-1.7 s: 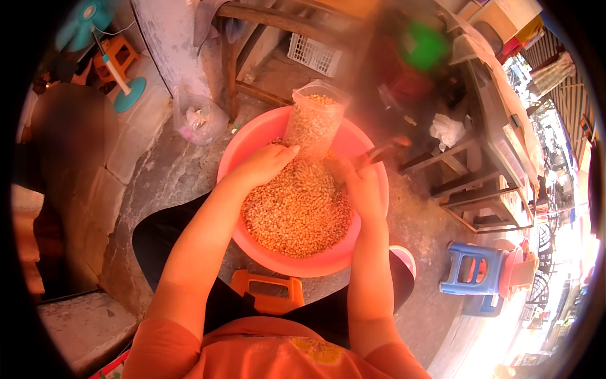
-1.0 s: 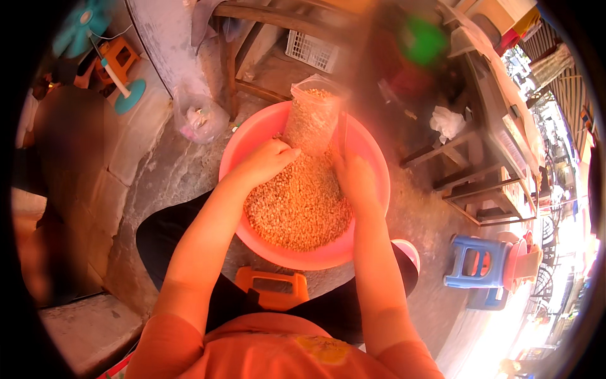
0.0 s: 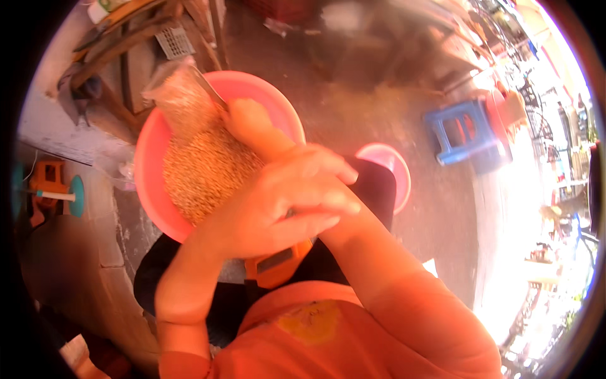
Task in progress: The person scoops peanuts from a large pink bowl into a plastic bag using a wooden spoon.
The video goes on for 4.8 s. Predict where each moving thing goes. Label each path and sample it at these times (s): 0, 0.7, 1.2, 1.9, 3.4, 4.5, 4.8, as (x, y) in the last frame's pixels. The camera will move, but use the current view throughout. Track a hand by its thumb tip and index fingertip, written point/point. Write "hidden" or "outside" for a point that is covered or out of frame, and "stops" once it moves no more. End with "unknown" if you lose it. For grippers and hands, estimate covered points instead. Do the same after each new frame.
large metal spoon: (216, 98) (209, 102) (216, 97) (212, 105) (218, 105) (241, 95) (239, 108)
left hand: (329, 222)/(346, 206) (481, 348)/(480, 334) (519, 313)/(498, 311) (524, 298)/(492, 315) (520, 271)/(485, 273) (194, 146)/(202, 151) (198, 148)/(200, 157)
right hand: (221, 117)/(229, 116) (219, 103)/(222, 105) (217, 112)/(227, 112) (215, 119)/(223, 117) (216, 112)/(226, 114) (226, 84)/(228, 101) (228, 113)/(242, 119)

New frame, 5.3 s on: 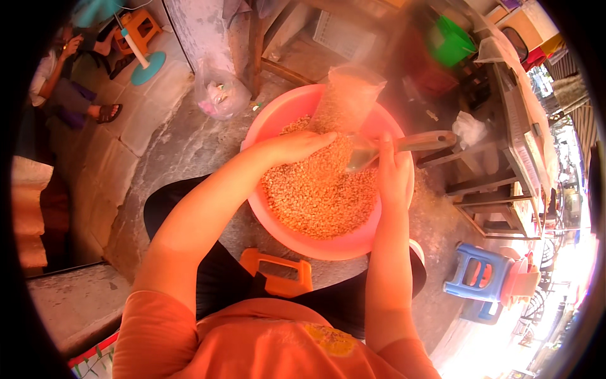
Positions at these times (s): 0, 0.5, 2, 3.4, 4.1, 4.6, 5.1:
large metal spoon: (390, 147) (369, 151) (384, 151) (398, 151) (397, 151) (355, 189) (354, 193)
left hand: (335, 141)/(331, 152) (345, 163)/(331, 167) (319, 143)/(306, 144) (330, 138)/(323, 143) (330, 142)/(319, 149) stops
right hand: (383, 135)/(372, 140) (360, 150)/(358, 161) (383, 143)/(379, 157) (404, 137)/(395, 149) (396, 137)/(388, 151) (340, 167)/(351, 183) (341, 172)/(350, 187)

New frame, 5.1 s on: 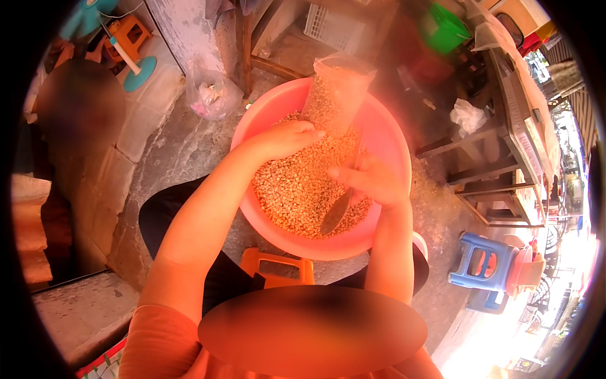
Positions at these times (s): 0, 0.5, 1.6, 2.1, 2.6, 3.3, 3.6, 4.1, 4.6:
large metal spoon: (349, 189) (373, 153) (340, 155) (341, 166) (385, 142) (370, 137) (387, 143) (374, 146) (393, 144)
left hand: (321, 137)/(313, 143) (323, 128)/(318, 137) (322, 123)/(324, 136) (321, 122)/(325, 135) (323, 122)/(323, 136) (339, 150)/(343, 146) (307, 102)/(322, 125) (311, 122)/(293, 133) (311, 161)/(306, 136)
right hand: (335, 168)/(346, 183) (364, 139)/(356, 151) (338, 139)/(335, 156) (331, 156)/(337, 165) (388, 130)/(381, 142) (363, 129)/(351, 146) (394, 125)/(377, 140) (371, 134)/(370, 148) (392, 129)/(380, 143)

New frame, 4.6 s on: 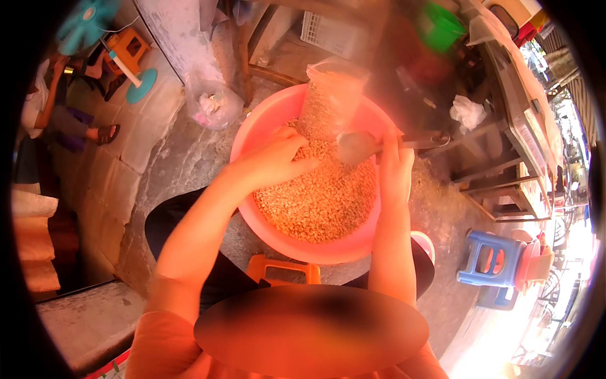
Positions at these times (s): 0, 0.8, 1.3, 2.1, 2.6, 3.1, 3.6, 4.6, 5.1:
large metal spoon: (390, 144) (368, 139) (362, 130) (404, 141) (378, 139) (364, 181) (395, 142) (381, 149) (395, 144)
left hand: (309, 166)/(303, 142) (309, 194)/(305, 149) (326, 185)/(329, 151) (302, 144)/(290, 142) (303, 139)/(288, 144) (306, 140)/(290, 140) stops
right hand: (387, 130)/(377, 144) (364, 127)/(355, 151) (354, 133)/(353, 140) (402, 128)/(395, 128) (371, 133)/(370, 133) (359, 152)/(365, 158) (390, 133)/(388, 135) (378, 135)/(380, 143) (394, 129)/(382, 134)

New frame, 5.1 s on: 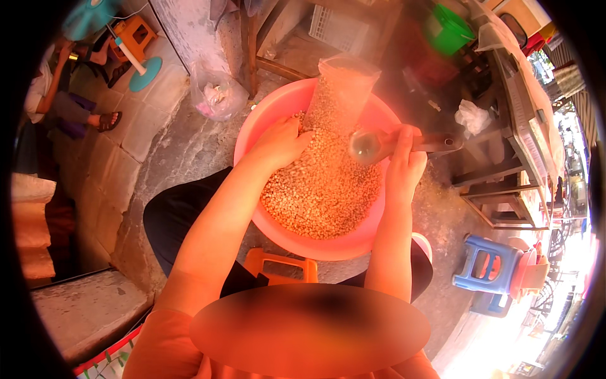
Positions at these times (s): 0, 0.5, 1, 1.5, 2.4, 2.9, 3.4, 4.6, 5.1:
large metal spoon: (403, 144) (388, 144) (384, 159) (370, 162) (386, 145) (396, 140) (417, 144) (380, 142) (387, 138)
left hand: (312, 135)/(295, 133) (314, 126)/(297, 132) (314, 126)/(297, 132) (315, 127)/(299, 138) (319, 114)/(323, 120) (304, 102)/(308, 112) (307, 109)/(310, 116) stops
right hand: (404, 129)/(391, 133) (386, 131)/(374, 135) (388, 136)/(387, 139) (362, 145)/(356, 158) (404, 128)/(382, 138) (418, 128)/(394, 130) (428, 133)/(411, 134) (398, 128)/(380, 132) (415, 128)/(392, 125)

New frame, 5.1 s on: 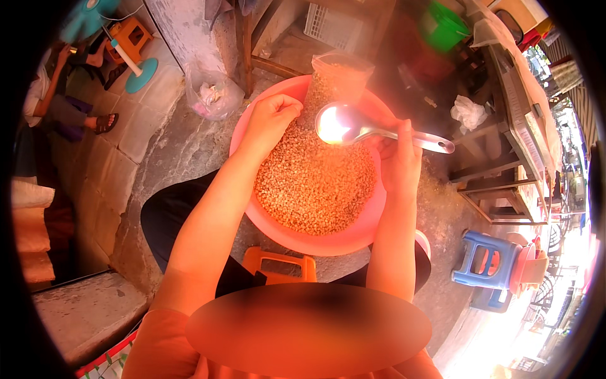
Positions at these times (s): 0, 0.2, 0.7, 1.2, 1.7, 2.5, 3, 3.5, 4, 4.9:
large metal spoon: (381, 132) (390, 137) (376, 150) (372, 143) (365, 134) (342, 144) (325, 171) (308, 171) (355, 149) (386, 148)
left hand: (299, 108)/(302, 109) (301, 112)/(301, 113) (314, 156)/(311, 152) (318, 120)/(315, 125) (290, 91)/(298, 104) (271, 80)/(286, 95) (266, 80)/(282, 94) (260, 78)/(278, 92) (286, 88)/(296, 104) (319, 133)/(320, 139)
right hand: (408, 122)/(385, 120) (411, 123)/(390, 128) (376, 128)/(364, 144) (377, 128)/(361, 139) (382, 125)/(365, 124) (354, 136)/(341, 137) (320, 151)/(311, 157) (302, 160)/(293, 164) (362, 129)/(352, 135) (418, 129)/(397, 126)

